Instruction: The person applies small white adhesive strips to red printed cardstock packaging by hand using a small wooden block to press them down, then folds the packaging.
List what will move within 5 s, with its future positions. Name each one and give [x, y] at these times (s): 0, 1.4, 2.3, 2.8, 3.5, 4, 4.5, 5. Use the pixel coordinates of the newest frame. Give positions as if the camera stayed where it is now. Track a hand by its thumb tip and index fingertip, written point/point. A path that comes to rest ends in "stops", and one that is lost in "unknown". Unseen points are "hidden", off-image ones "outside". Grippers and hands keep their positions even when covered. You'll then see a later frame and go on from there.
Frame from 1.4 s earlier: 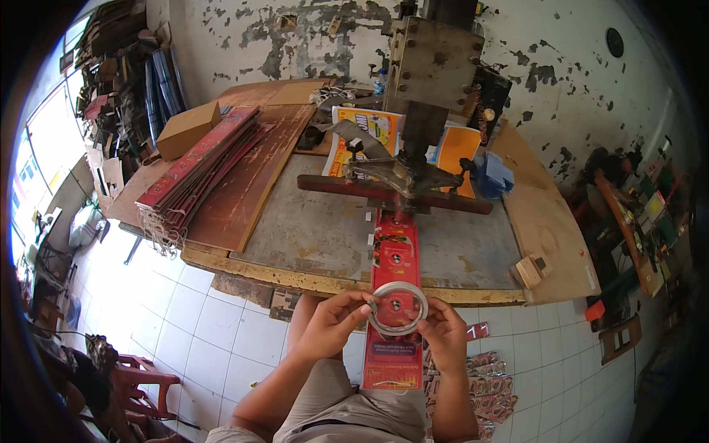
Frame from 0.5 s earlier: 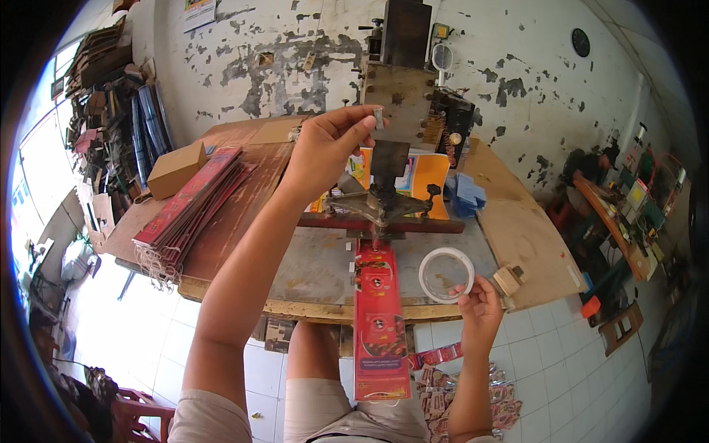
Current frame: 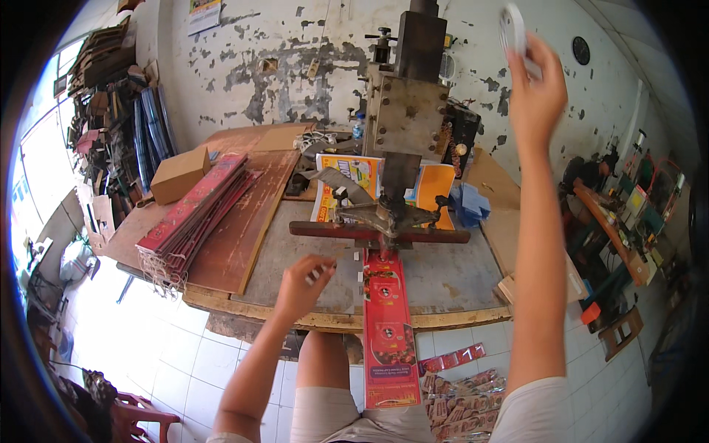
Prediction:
small adhesive strip piece: [315, 274] hidden hidden [336, 193] [358, 240] [383, 293] [373, 330] [374, 329]
left hand: [337, 270]/[337, 260] [353, 255]/[353, 244] [349, 181]/[349, 158] [344, 195]/[341, 189] [336, 173]/[336, 171] [372, 297]/[375, 285] [372, 344]/[363, 319] [367, 334]/[368, 318]
right hand: [512, 54]/[524, 41] [442, 298]/[446, 282] [446, 302]/[449, 293] [447, 300]/[450, 292] [446, 300]/[449, 292] [413, 314]/[419, 298] [387, 329]/[385, 320] [377, 335]/[382, 326]

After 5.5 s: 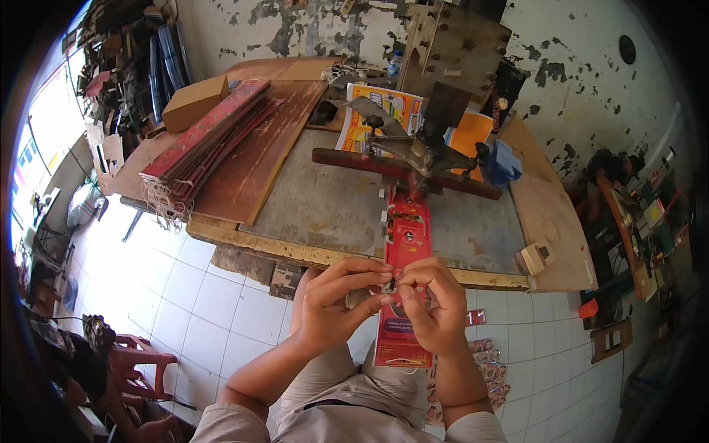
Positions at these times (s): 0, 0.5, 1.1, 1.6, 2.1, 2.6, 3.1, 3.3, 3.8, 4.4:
small adhesive strip piece: [391, 285] [366, 272] [338, 201] hidden hidden hidden hidden hidden hidden hidden
left hand: [389, 298]/[387, 273] [362, 281]/[362, 264] [346, 208]/[348, 197] [346, 210]/[347, 199] [360, 198]/[359, 189] [381, 177]/[382, 170] [383, 182]/[383, 173] [380, 174]/[378, 163] stops
right hand: [402, 287]/[402, 285] [415, 280]/[416, 279] [448, 265]/[449, 249] [420, 246]/[423, 225] stops

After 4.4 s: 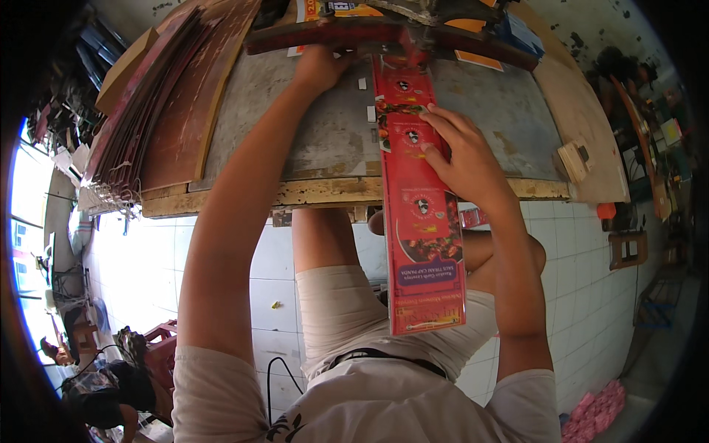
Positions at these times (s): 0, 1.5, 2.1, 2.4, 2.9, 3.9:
left hand: [358, 54]/[354, 43] [364, 72]/[362, 64] [365, 73]/[362, 65] [364, 73]/[361, 65] [365, 73]/[363, 65] [352, 80]/[366, 70]

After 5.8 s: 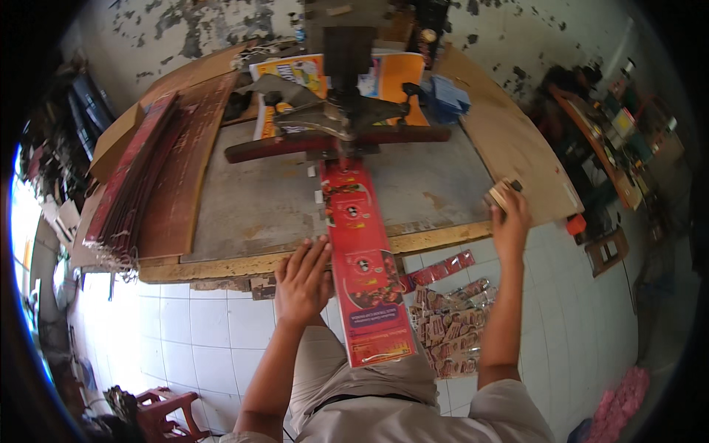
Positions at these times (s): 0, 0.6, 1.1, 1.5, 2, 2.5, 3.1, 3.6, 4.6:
small wooden block: [504, 195] [477, 188] [475, 190] [475, 190] [475, 190] [475, 190] [475, 190] [477, 187] [408, 211]
left hand: [323, 272]/[325, 245] [328, 265]/[327, 238] [333, 260]/[330, 230] [333, 260]/[331, 230] [332, 259]/[330, 230] [332, 259]/[329, 229] [332, 259]/[329, 229] [320, 274]/[318, 248] [321, 274]/[321, 250]
right hand: [495, 204]/[504, 187] [468, 208]/[473, 193] [382, 240]/[379, 214] [382, 240]/[379, 213] [381, 241]/[379, 215] [380, 240]/[378, 213] [387, 238]/[386, 211] [472, 207]/[480, 190] [460, 197]/[462, 194]

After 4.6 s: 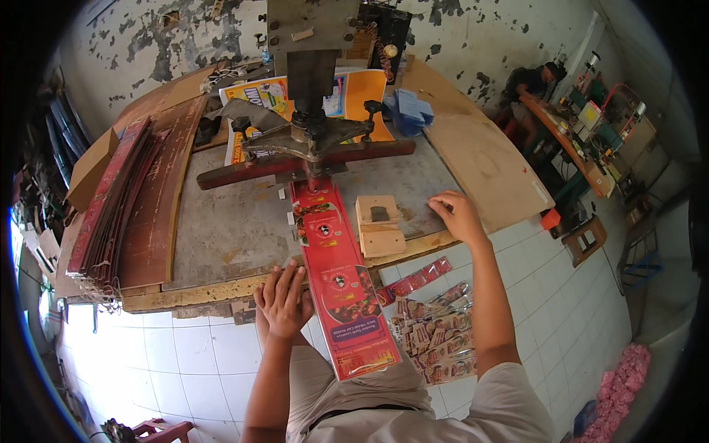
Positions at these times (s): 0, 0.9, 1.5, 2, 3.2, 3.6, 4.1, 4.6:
clear plastic film piece: hidden [478, 166] [418, 220] [395, 245] [384, 223] [384, 192] [383, 198] [376, 209]
left hand: [301, 293]/[299, 269] [302, 293]/[299, 270] [339, 284]/[319, 245] [351, 265]/[348, 253] [355, 217]/[347, 192] [347, 192]/[347, 167] [338, 212]/[349, 185] [356, 226]/[360, 212]
right hand: [430, 206]/[432, 204] [482, 168]/[478, 160] [442, 203]/[437, 196] [411, 235]/[427, 193] [408, 213]/[406, 193] [401, 191]/[402, 177] [402, 203]/[405, 184] [395, 226]/[390, 210]

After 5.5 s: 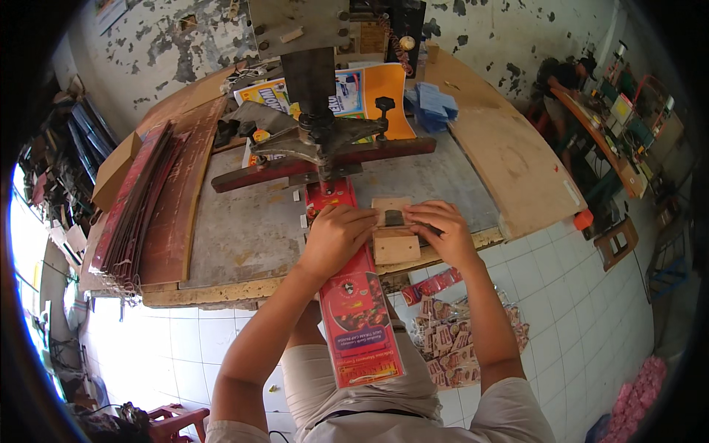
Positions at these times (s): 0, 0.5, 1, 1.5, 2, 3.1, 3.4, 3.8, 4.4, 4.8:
small wooden block: [394, 230] [397, 229] [398, 229] [338, 228] [333, 197] [333, 203] [334, 203] [334, 202] [328, 204] [328, 204]
left hand: [372, 231]/[373, 219] [359, 238]/[357, 220] [326, 283]/[319, 258] [324, 281]/[318, 256] [324, 283]/[319, 258] [324, 287]/[320, 261] [301, 244]/[306, 220] [294, 223]/[307, 202] [290, 223]/[302, 203] [288, 223]/[301, 205]
right hand: [413, 230]/[407, 213] [412, 236]/[411, 214] [408, 266]/[404, 248] [354, 262]/[346, 241] [343, 221]/[336, 204] [343, 224]/[341, 207] [344, 227]/[343, 205] [343, 229]/[342, 205] [365, 213]/[359, 195] [360, 213]/[356, 197]

